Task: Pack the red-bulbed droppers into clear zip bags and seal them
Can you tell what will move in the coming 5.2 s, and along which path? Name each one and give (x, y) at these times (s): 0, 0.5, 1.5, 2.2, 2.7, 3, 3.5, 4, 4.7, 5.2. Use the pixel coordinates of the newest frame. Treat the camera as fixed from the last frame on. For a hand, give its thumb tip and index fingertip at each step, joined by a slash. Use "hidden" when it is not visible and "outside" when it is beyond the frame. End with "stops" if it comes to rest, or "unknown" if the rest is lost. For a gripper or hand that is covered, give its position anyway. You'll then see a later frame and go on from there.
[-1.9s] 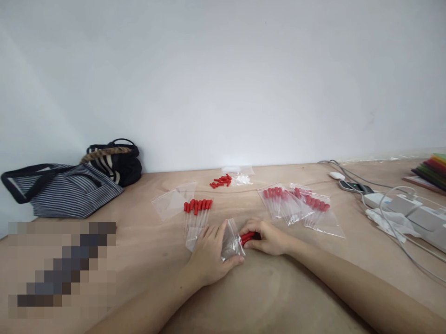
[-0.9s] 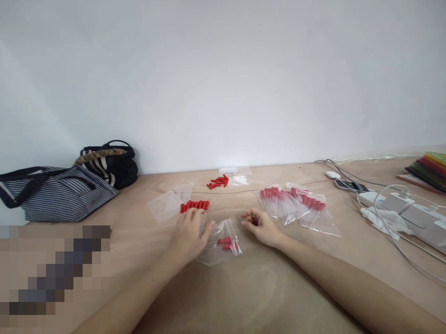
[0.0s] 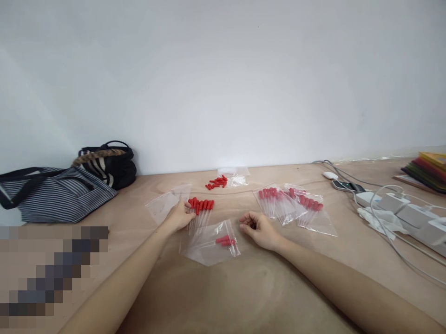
small bunch of red-bulbed droppers: (213, 243) (213, 243) (220, 246) (220, 246) (220, 247) (222, 246) (222, 249) hidden hidden hidden
small bunch of red-bulbed droppers: hidden (233, 223) (239, 225) (258, 232) (253, 232) (252, 232) (237, 236) (223, 240) hidden hidden
red-bulbed dropper: hidden (230, 217) (230, 217) (230, 217) (230, 217) (230, 217) (230, 217) (230, 217) (231, 215) (251, 223)
row of red-bulbed droppers: (199, 214) (215, 212) stops
left hand: (193, 215)/(191, 209) (210, 208)/(206, 207) (229, 263)/(230, 234) (228, 261)/(229, 232) (228, 260)/(228, 233) (228, 260)/(229, 233) (228, 259)/(229, 233) (229, 259)/(231, 233) (228, 259)/(229, 231) (228, 258)/(226, 226)
right hand: (241, 226)/(240, 224) (244, 222)/(242, 213) (247, 232)/(244, 227) (265, 233)/(268, 236) (258, 232)/(263, 234) (254, 230)/(260, 230) (243, 234)/(241, 223) (230, 235)/(232, 227) (236, 216)/(235, 215) (263, 219)/(261, 220)

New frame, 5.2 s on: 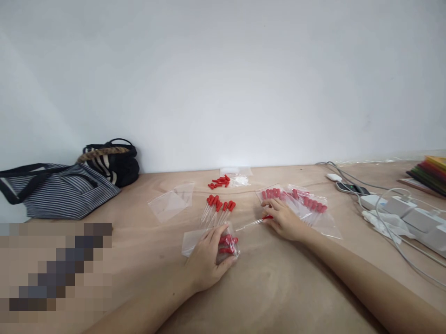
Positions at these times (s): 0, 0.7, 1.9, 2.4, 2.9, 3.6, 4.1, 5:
clear zip bag: (212, 242) (219, 242) (254, 226) (246, 222) (248, 223) (246, 222) (246, 218) (250, 215)
red-bulbed dropper: (254, 224) (236, 233) hidden hidden hidden hidden hidden hidden
left hand: (231, 258)/(230, 226) (238, 259)/(238, 230) (241, 230)/(246, 226) (241, 234)/(243, 231) (239, 210)/(241, 207) (236, 238)/(240, 237) (240, 233)/(241, 237) (239, 230)/(243, 235)
right hand: (266, 219)/(264, 220) (243, 232)/(241, 226) (264, 247)/(271, 243) (257, 240)/(261, 238) (266, 240)/(268, 244) (256, 242)/(257, 233) (254, 235)/(261, 234) (254, 232)/(253, 223)

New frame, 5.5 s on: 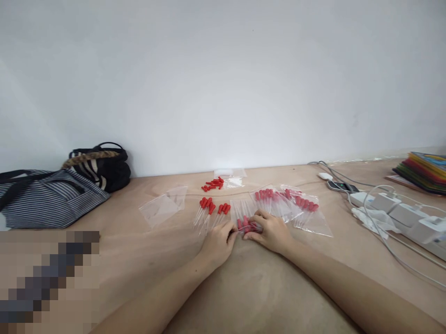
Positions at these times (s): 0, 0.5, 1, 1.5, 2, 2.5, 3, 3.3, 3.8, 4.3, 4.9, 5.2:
right hand: (245, 235)/(250, 224) (244, 230)/(250, 226) (243, 231)/(246, 227) (244, 236)/(246, 225) (257, 231)/(249, 235) (247, 225)/(248, 227) (251, 225)/(246, 225) (255, 224)/(250, 228) (253, 226)/(252, 222) (257, 221)/(255, 223) (259, 226)/(257, 227) (259, 224)/(256, 225)

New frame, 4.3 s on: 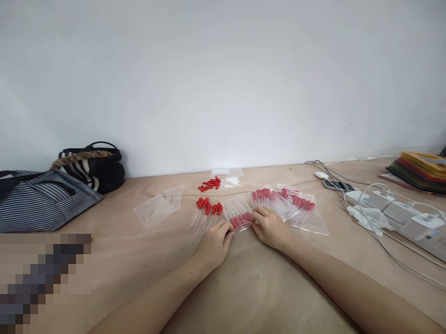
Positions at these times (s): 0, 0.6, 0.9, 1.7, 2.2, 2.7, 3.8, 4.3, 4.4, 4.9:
left hand: (231, 232)/(233, 237) (224, 229)/(229, 232) (224, 228)/(230, 230) (237, 230)/(241, 231) (224, 227)/(231, 226) (227, 226)/(231, 227) (232, 226)/(237, 224) (232, 228)/(237, 227) (233, 229)/(237, 229) (224, 228)/(232, 228)
right hand: (253, 221)/(252, 224) (256, 226)/(253, 228) (255, 225)/(253, 226) (253, 224)/(249, 226) (255, 222)/(251, 225) (254, 222)/(249, 226) (245, 223)/(241, 227) (243, 226)/(239, 228) (242, 226)/(239, 228) (248, 225)/(247, 227)

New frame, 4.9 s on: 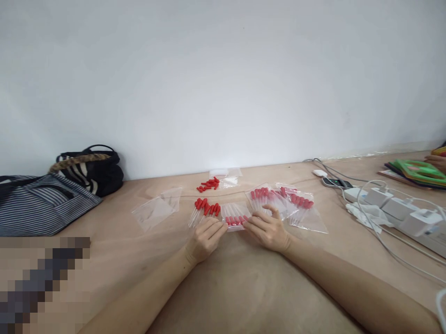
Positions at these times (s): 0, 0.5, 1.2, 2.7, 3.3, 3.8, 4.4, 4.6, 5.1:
clear zip bag: (235, 216) (236, 213) (260, 192) (281, 201) stops
clear zip bag: (151, 212) (151, 212) (151, 212) (215, 235) (230, 261) (206, 261) (199, 252) stops
small bunch of red-bulbed droppers: hidden hidden hidden hidden (214, 223) (217, 223) (223, 224) (231, 225) (245, 227)
left hand: (223, 228)/(231, 228) (221, 223)/(227, 223) (207, 215)/(209, 215) (190, 240)/(202, 246) (246, 297)/(249, 255) (214, 292)/(227, 256) (212, 273)/(220, 249) (223, 268)/(217, 250) (231, 271)/(224, 231)
right hand: (247, 225)/(246, 226) (249, 221)/(249, 213) (258, 194)/(260, 195) (244, 206)/(239, 200) (224, 217)/(215, 217) (223, 223)/(218, 220) (231, 232)/(227, 228) (240, 230)/(240, 230) (253, 229)/(253, 232)

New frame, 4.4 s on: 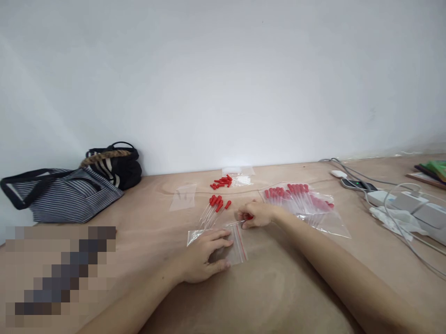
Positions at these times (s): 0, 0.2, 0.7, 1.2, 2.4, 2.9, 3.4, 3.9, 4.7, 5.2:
small bunch of red-bulbed droppers: (237, 220) (245, 221) (260, 224) (264, 223) (259, 223) (246, 240) (245, 238) (236, 243) (229, 247) (230, 248)
left hand: (229, 266)/(235, 244) (240, 262)/(233, 245) (247, 266)/(238, 227) (247, 265)/(237, 226) (248, 264)/(238, 226) (248, 264)/(238, 226) (248, 263)/(239, 225) (248, 263)/(241, 226) (243, 270)/(241, 238) (244, 272)/(242, 240)
right hand: (245, 228)/(241, 225) (254, 227)/(254, 227) (268, 227)/(268, 230) (273, 226)/(272, 228) (267, 220)/(266, 224) (248, 237)/(247, 241) (260, 240)/(253, 227) (242, 245)/(246, 231) (219, 211)/(214, 208) (231, 207)/(227, 205)

